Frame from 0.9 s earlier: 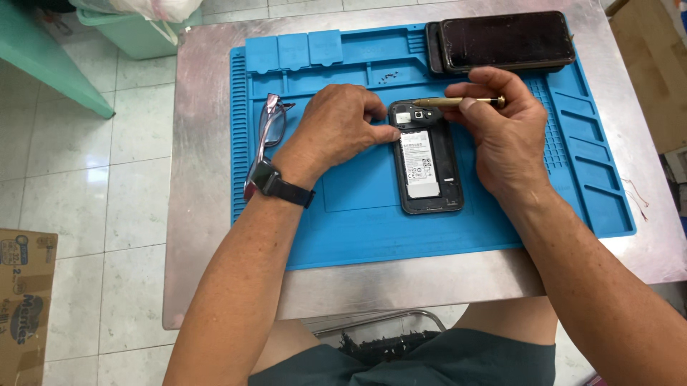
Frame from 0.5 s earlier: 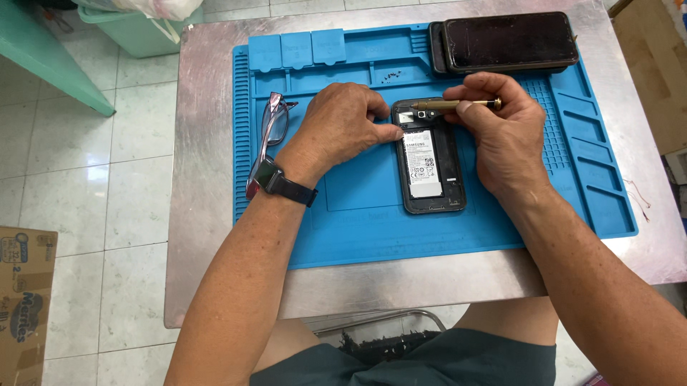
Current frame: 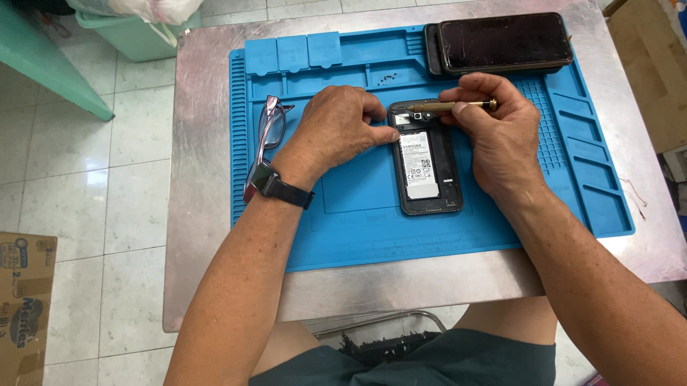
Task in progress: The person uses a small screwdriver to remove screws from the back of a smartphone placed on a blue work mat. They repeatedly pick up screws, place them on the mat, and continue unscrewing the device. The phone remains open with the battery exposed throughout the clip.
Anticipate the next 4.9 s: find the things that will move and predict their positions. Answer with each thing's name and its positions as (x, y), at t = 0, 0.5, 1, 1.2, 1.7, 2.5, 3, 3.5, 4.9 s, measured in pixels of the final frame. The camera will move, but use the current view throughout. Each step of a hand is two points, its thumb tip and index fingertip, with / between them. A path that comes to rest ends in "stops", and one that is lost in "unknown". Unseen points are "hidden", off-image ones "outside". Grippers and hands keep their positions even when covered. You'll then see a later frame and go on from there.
small gold screwdriver: (448, 106) (448, 106) (447, 108) (445, 107) (446, 107) (446, 108) (441, 107) (439, 100) (403, 79)
right hand: (455, 104)/(460, 83) (455, 104)/(461, 81) (454, 105)/(458, 84) (453, 105)/(457, 85) (453, 110)/(458, 83) (455, 108)/(459, 81) (452, 111)/(447, 79) (438, 102)/(426, 71) (394, 55)/(387, 27)

